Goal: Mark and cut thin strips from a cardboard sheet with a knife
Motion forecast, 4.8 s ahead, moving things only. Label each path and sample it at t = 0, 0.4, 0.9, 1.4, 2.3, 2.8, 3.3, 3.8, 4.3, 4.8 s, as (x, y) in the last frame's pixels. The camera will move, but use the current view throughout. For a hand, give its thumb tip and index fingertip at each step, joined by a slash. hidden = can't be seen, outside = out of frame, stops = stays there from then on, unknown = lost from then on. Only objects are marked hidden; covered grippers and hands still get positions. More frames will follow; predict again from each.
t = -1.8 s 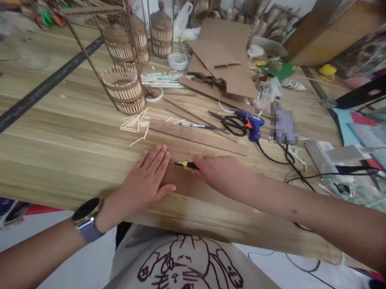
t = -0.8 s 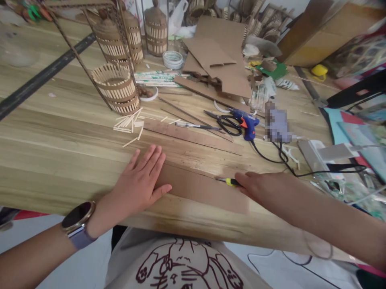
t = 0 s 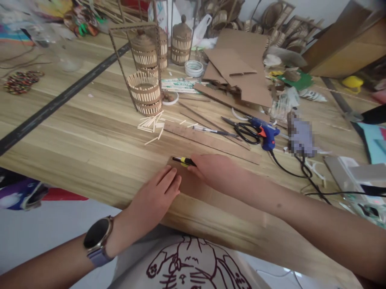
yellow and black utility knife: (190, 162) (184, 161) (184, 162) (209, 157) (251, 148) (251, 148) (251, 148) (251, 148) (251, 148) (244, 147)
rectangular cardboard piece: (208, 193) (205, 193) (204, 193) (209, 191) (216, 182) (208, 189) (206, 187) (206, 187) (202, 184) (205, 183)
left hand: (177, 188)/(179, 177) (175, 189)/(179, 177) (176, 188)/(180, 178) (175, 187)/(178, 178) (195, 171)/(191, 173) (186, 198)/(183, 201) (190, 190)/(183, 194) (189, 183)/(191, 176) (204, 214)/(219, 184) (199, 194)/(215, 187)
right hand: (191, 167)/(196, 168) (189, 166)/(193, 167) (206, 167)/(199, 174) unknown

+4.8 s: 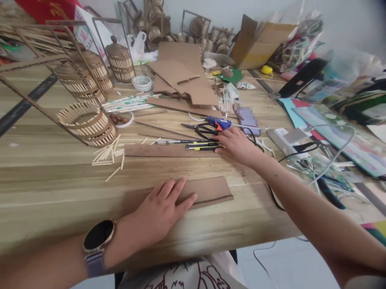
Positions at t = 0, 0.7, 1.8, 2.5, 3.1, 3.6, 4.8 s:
yellow and black utility knife: (208, 146) (250, 174) (267, 198) (241, 184) (240, 185) (242, 186) (237, 188)
rectangular cardboard piece: (184, 195) (180, 194) (179, 188) (179, 182) (179, 182) (179, 181) (181, 188)
left hand: (182, 209)/(194, 195) (170, 203)/(189, 194) (174, 201)/(187, 191) (162, 193)/(195, 192) (176, 199)/(192, 188) (177, 197)/(193, 187) (185, 202)/(196, 186)
right hand: (215, 148)/(213, 140) (248, 179)/(253, 190) (264, 198)/(256, 199) (247, 187)/(232, 174) (244, 190)/(231, 175) (244, 189)/(232, 175) (241, 193)/(230, 177)

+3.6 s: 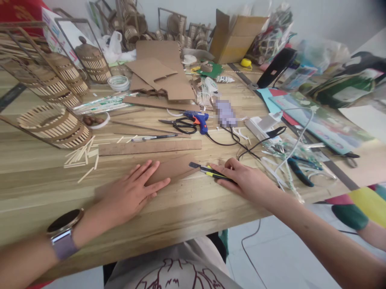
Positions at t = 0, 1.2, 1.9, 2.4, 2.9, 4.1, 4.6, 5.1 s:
yellow and black utility knife: (215, 174) (212, 176) (208, 176) (205, 183) (201, 177) (200, 181) (197, 181) (199, 186)
rectangular cardboard piece: (155, 176) (157, 182) (153, 183) (154, 182) (152, 182) (147, 192) stops
left hand: (153, 191)/(169, 180) (161, 195)/(172, 179) (160, 193)/(173, 182) (161, 193)/(173, 182) (163, 192)/(174, 179) (164, 197)/(188, 168) (162, 195)/(190, 169) (162, 195)/(189, 170)
right hand: (219, 177)/(209, 165) (216, 181)/(208, 168) (214, 182)/(207, 168) (210, 189)/(204, 172) (206, 183)/(199, 168) (202, 186)/(196, 170) (201, 187)/(195, 171) (201, 191)/(196, 175)

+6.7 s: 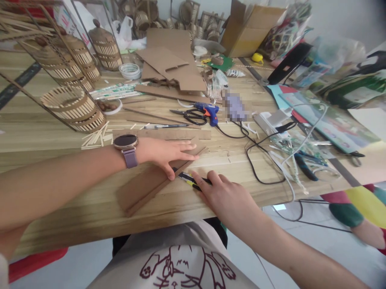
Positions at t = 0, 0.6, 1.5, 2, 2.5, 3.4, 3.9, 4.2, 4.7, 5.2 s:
yellow and black utility knife: (196, 183) (193, 183) (177, 198) (167, 204) (163, 211) (158, 215) (160, 221) (175, 222) (222, 144) (218, 122)
rectangular cardboard piece: (158, 177) (158, 177) (159, 176) (159, 176) (160, 176) (159, 176) (161, 177) (159, 177) (170, 173) (167, 179)
thin cardboard strip: hidden hidden hidden hidden hidden hidden hidden (165, 184) (173, 184) (165, 139)
left hand: (173, 180)/(198, 158) (191, 167)/(198, 160) (191, 166)/(197, 159) (191, 165)/(198, 159) (191, 165)/(198, 158) (190, 164)/(198, 158) (191, 164)/(198, 158) (191, 165)/(200, 154) (165, 191)/(163, 186) (160, 151)/(157, 150)
right hand: (204, 190)/(194, 172) (203, 190)/(194, 174) (192, 207)/(180, 189) (185, 213)/(170, 195) (178, 217)/(163, 199) (171, 222)/(158, 204) (175, 223)/(161, 208) (188, 226)/(178, 208) (221, 149)/(217, 134) (215, 126)/(216, 115)

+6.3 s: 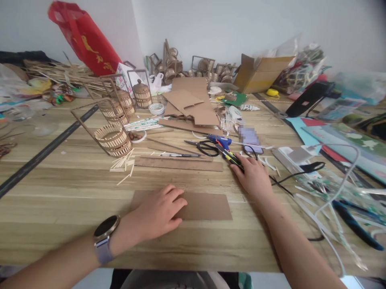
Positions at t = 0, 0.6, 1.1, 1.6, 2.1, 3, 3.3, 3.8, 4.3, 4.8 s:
yellow and black utility knife: (232, 158) (243, 169) stops
rectangular cardboard piece: (182, 206) (172, 184) (170, 180) stops
thin cardboard strip: (176, 159) (172, 159) (184, 136) (187, 146) (165, 148) (164, 149) (162, 149) (162, 148) (163, 151) (170, 155)
left hand: (178, 217)/(182, 208) (170, 192)/(177, 189) (179, 178)/(183, 171) (185, 181)/(186, 175) (180, 175)/(179, 171) (181, 175)/(178, 174) (181, 175)/(177, 174) (181, 175)/(177, 175) (181, 175)/(177, 176) (183, 176)/(180, 177)
right hand: (233, 163)/(235, 155) (202, 160)/(201, 162) (190, 162)/(193, 171) (182, 173)/(183, 176) (185, 183)/(180, 185) (184, 185)/(179, 186) (185, 185)/(181, 187) (185, 184)/(182, 189) (185, 185)/(183, 190) (186, 186)/(184, 192)

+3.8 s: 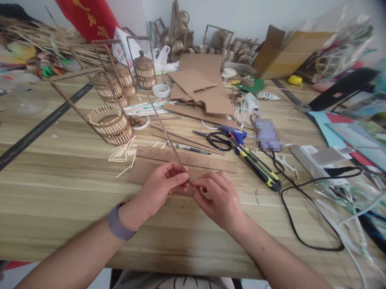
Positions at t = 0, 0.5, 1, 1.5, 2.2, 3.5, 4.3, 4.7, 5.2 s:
thin cardboard strip: (170, 140) (172, 144) (181, 149) (170, 148) (182, 148) (202, 151) (202, 158) (204, 153) (198, 150)
left hand: (194, 175)/(186, 172) (194, 176)/(186, 173) (197, 178)/(190, 175) (192, 185)/(189, 192) (186, 185)/(184, 196) (191, 183)/(190, 193) (191, 192)/(189, 199) (190, 186)/(190, 194) (187, 182)/(190, 189)
right hand: (195, 184)/(192, 189) (196, 185)/(193, 191) (197, 187)/(195, 194) (200, 183)/(201, 191) (195, 184)/(195, 193) (198, 188)/(198, 192) (206, 195)/(206, 198) (202, 193)/(201, 196) (193, 185)/(192, 187)

